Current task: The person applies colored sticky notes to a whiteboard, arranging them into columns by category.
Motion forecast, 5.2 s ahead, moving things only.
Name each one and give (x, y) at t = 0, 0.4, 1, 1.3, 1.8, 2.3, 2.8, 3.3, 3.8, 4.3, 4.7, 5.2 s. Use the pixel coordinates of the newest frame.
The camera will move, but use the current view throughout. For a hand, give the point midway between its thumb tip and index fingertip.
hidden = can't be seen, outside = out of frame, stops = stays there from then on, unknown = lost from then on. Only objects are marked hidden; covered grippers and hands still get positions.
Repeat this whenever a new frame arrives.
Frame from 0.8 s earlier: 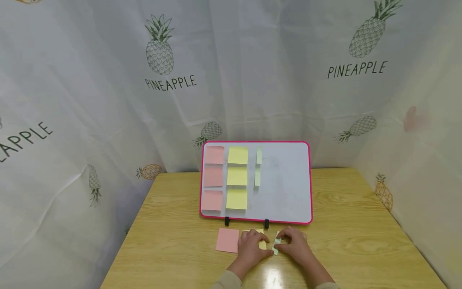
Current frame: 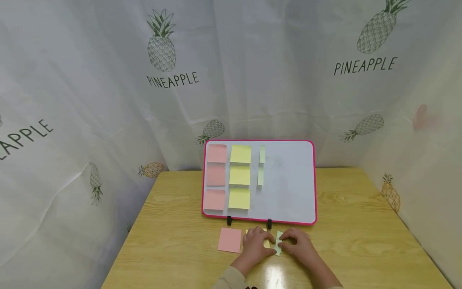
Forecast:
narrow light green sticky note: (279, 242) (279, 242) (279, 242) (282, 237) (285, 234) (286, 232) (287, 231) (290, 218) (282, 207) (270, 200) (262, 198) (260, 199)
left hand: (278, 252) (278, 252) (279, 251) (280, 252) (281, 253) (282, 253) (282, 254) (282, 254) (281, 250) (258, 215) (252, 205) (255, 201)
right hand: (282, 247) (283, 245) (284, 243) (285, 237) (291, 234) (292, 230) (295, 227) (298, 217) (290, 206) (277, 208) (266, 209) (263, 208)

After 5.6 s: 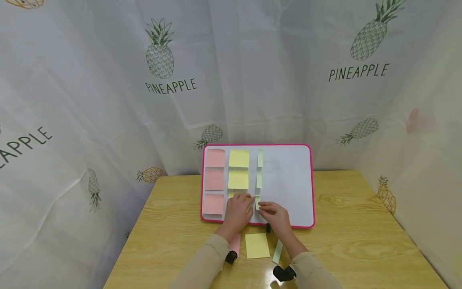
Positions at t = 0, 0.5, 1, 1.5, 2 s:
left hand: (256, 206) (257, 205) (259, 205) (264, 209) (268, 210)
right hand: (260, 212) (259, 213) (260, 216) (274, 225) (283, 229)

